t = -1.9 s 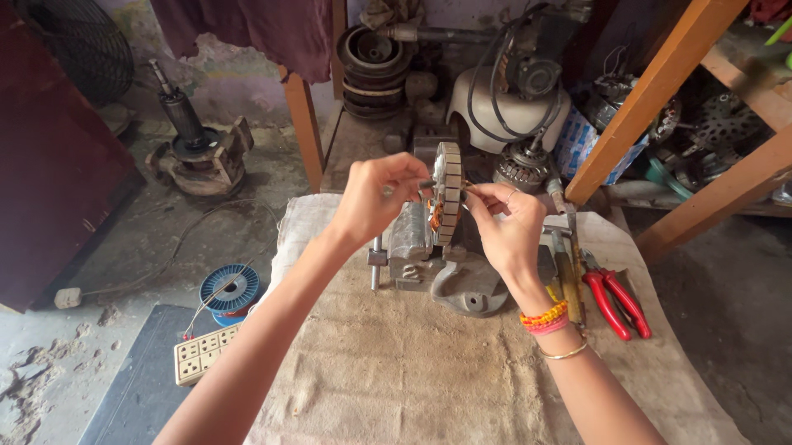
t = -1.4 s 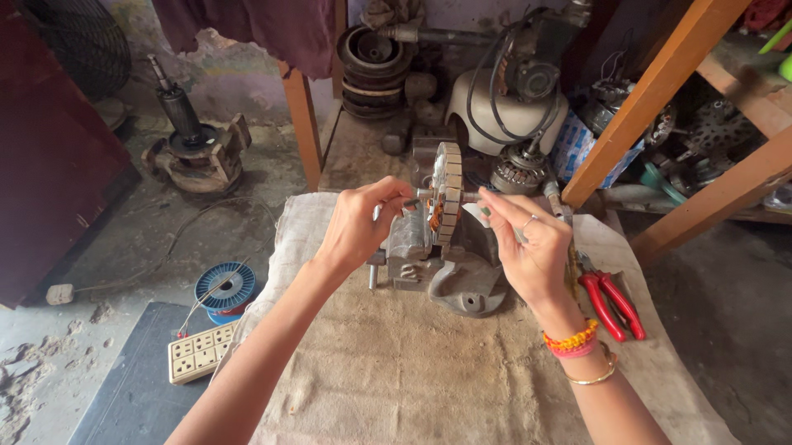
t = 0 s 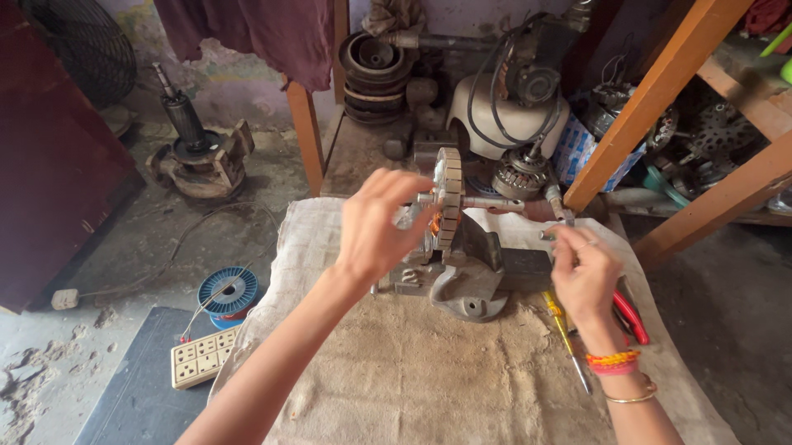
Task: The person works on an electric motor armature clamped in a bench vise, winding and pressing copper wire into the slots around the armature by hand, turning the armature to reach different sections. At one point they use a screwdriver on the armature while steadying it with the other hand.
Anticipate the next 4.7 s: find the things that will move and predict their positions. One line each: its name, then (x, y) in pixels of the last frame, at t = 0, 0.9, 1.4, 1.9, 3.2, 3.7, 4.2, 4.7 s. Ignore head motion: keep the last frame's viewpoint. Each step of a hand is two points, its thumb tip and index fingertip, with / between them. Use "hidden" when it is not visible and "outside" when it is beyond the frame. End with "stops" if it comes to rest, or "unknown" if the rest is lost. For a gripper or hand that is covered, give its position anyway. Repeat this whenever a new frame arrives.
thin copper wire: (501, 225) (491, 189) (452, 194) (424, 207) (479, 217) (511, 220) (491, 192) (462, 175)
left hand: (433, 205)/(430, 185) (485, 180)/(498, 172) (414, 189)/(430, 182) (383, 193)/(381, 201) (426, 226)/(436, 206) (470, 226)/(475, 199) (481, 182)/(494, 177) (437, 184)/(443, 180)
right hand: (564, 236)/(554, 225) (477, 202)/(477, 195) (476, 200)/(474, 193) (467, 227)/(465, 194) (520, 221)/(515, 215) (559, 220)/(553, 213) (480, 214)/(487, 190) (477, 202)/(476, 195)

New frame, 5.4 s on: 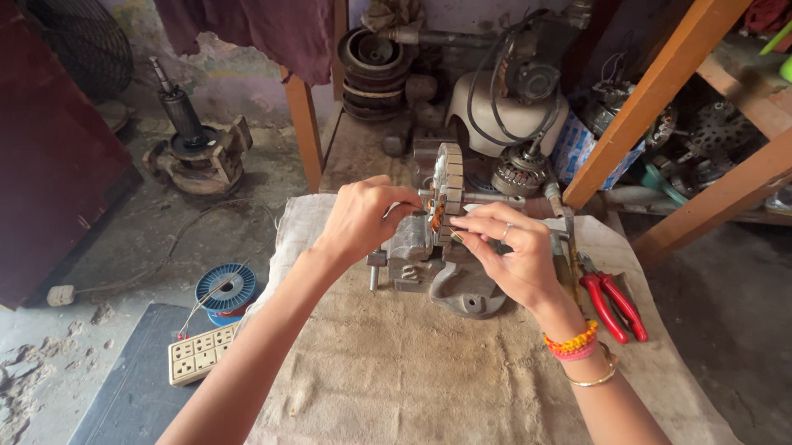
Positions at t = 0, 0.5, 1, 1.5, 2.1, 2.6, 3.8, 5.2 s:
thin copper wire: (442, 215) (453, 216) (473, 211) (515, 209) (486, 185) (452, 177) (459, 209) (472, 214)
left hand: (410, 210)/(417, 202) (418, 213)/(425, 203) (422, 215)/(429, 200) (481, 223)/(486, 195) (480, 177)/(490, 170) (431, 176)/(439, 176) (404, 212)/(412, 201) (421, 222)/(427, 202)
right hand: (459, 235)/(454, 218) (484, 231)/(475, 220) (511, 221)/(507, 212) (553, 214)/(551, 208) (473, 192)/(476, 185) (475, 198)/(473, 191) (492, 215)/(486, 202) (510, 217)/(504, 206)

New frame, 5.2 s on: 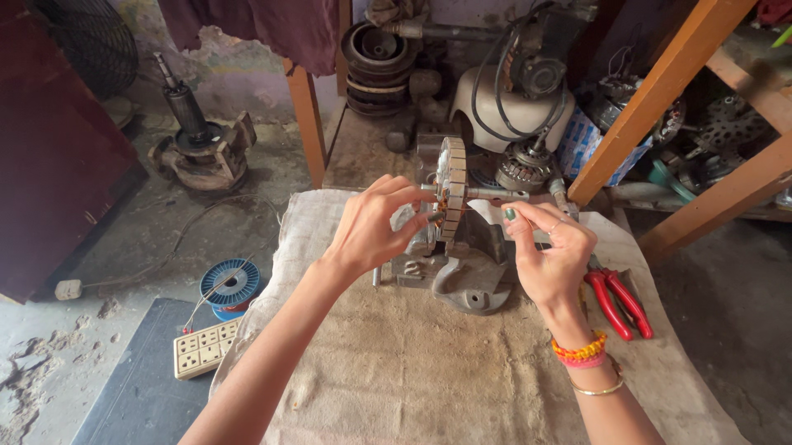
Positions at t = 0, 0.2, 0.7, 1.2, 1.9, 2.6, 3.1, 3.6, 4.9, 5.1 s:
thin copper wire: (475, 210) (476, 211) (504, 212) (542, 198) (519, 189) (456, 174) (449, 200) (474, 212) (502, 171) (481, 177)
left hand: (424, 218)/(430, 197) (426, 217)/(433, 199) (411, 207)/(415, 176) (508, 184)/(515, 183) (517, 173)/(530, 172) (424, 168)/(438, 165) (404, 191)/(418, 176) (419, 201)/(428, 191) (498, 164)/(512, 156) (456, 169)/(467, 163)
right hand: (514, 213)/(508, 202) (517, 219)/(511, 209) (555, 225)/(550, 218) (588, 196)/(584, 189) (504, 210)/(507, 191) (473, 195)/(472, 187) (473, 220)/(468, 206) (512, 222)/(509, 208) (490, 187)/(493, 177) (487, 195)/(484, 186)

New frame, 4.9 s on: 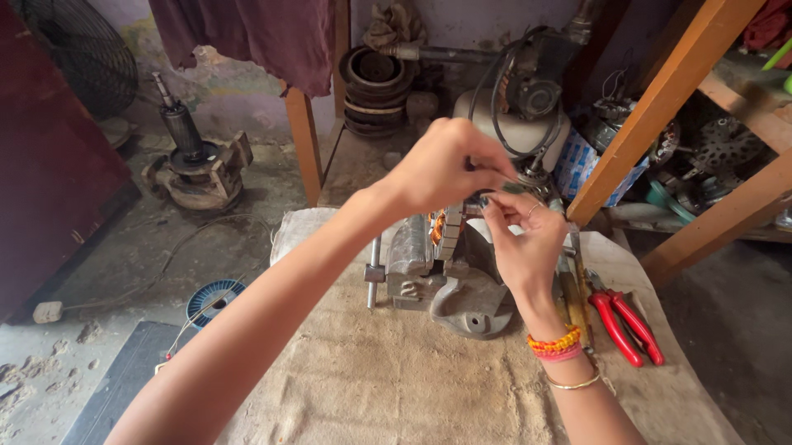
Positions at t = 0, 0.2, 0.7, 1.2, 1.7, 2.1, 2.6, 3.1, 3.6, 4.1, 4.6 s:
thin copper wire: (501, 189) (480, 195) (428, 204) (442, 237) (457, 225) (477, 226) (505, 228) (540, 210) (495, 187) (463, 181) (447, 221)
left hand: (497, 181)/(511, 172) (453, 186)/(465, 181) (398, 196)/(403, 193) (412, 218)/(417, 212) (418, 224)/(422, 219) (420, 223)/(426, 211) (412, 212)/(423, 198) (489, 190)/(493, 196) (477, 176)/(492, 165) (433, 184)/(440, 185) (412, 217)/(416, 210)
right hand: (489, 206)/(492, 195) (486, 213)/(483, 204) (476, 226)/(470, 196) (458, 267)/(455, 250) (491, 236)/(483, 218) (513, 229)/(509, 221) (561, 238)/(558, 227) (592, 190)/(589, 183) (483, 207)/(481, 199) (480, 204)/(476, 196) (469, 237)/(469, 196)

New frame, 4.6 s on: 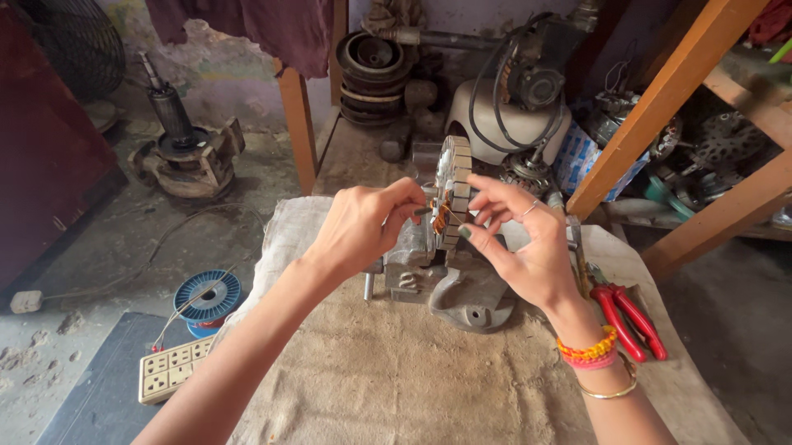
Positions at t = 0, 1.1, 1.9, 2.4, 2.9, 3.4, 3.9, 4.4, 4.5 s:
thin copper wire: (448, 211) (503, 221) (506, 183) (461, 166) (451, 215) (461, 214) (490, 214) (540, 210) (544, 206)
left hand: (411, 207)/(416, 199) (454, 196)/(457, 178) (505, 173)/(516, 166) (437, 169)/(442, 160) (408, 200)/(418, 188) (415, 201)/(427, 191) (415, 217)/(431, 196) (495, 195)/(495, 200) (497, 182)/(499, 186)
right hand: (471, 228)/(472, 186) (548, 233)/(546, 226) (484, 190)/(483, 180) (481, 193)/(478, 182) (472, 232)/(467, 212) (482, 237)/(482, 214) (539, 216)/(538, 209) (588, 208)/(586, 201) (594, 204)/(592, 196)

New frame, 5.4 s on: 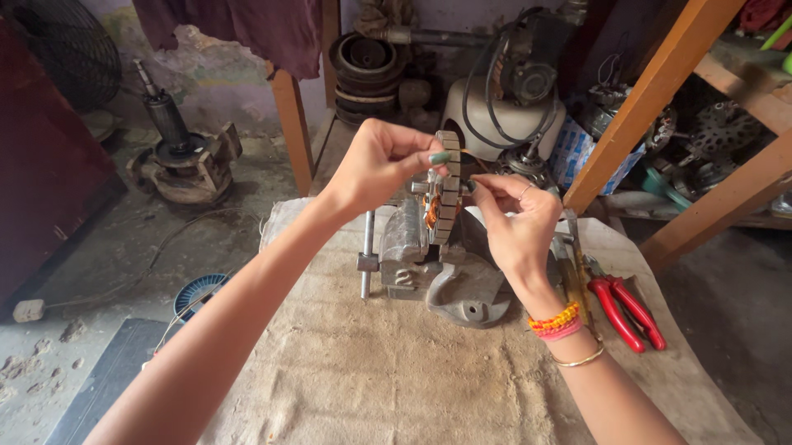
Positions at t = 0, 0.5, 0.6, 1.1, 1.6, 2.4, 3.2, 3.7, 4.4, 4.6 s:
thin copper wire: (468, 153) (441, 210) (447, 214) (467, 205) (504, 208) (512, 184) (451, 169) (453, 219) (473, 209) (478, 210)
left hand: (440, 156)/(447, 153) (400, 203)/(408, 191) (407, 206)/(415, 194) (413, 204)/(420, 191) (405, 178)/(414, 164) (493, 173)/(504, 174) (418, 170)/(421, 161) (403, 202)/(411, 200) (417, 203)/(422, 188) (413, 207)/(423, 192)
right hand: (480, 186)/(476, 175) (464, 223)/(457, 194) (463, 231)/(457, 208) (497, 217)/(493, 204) (555, 216)/(554, 208) (543, 174)/(556, 150) (472, 193)/(468, 185) (467, 242)/(467, 197) (509, 211)/(506, 203) (522, 217)/(518, 208)

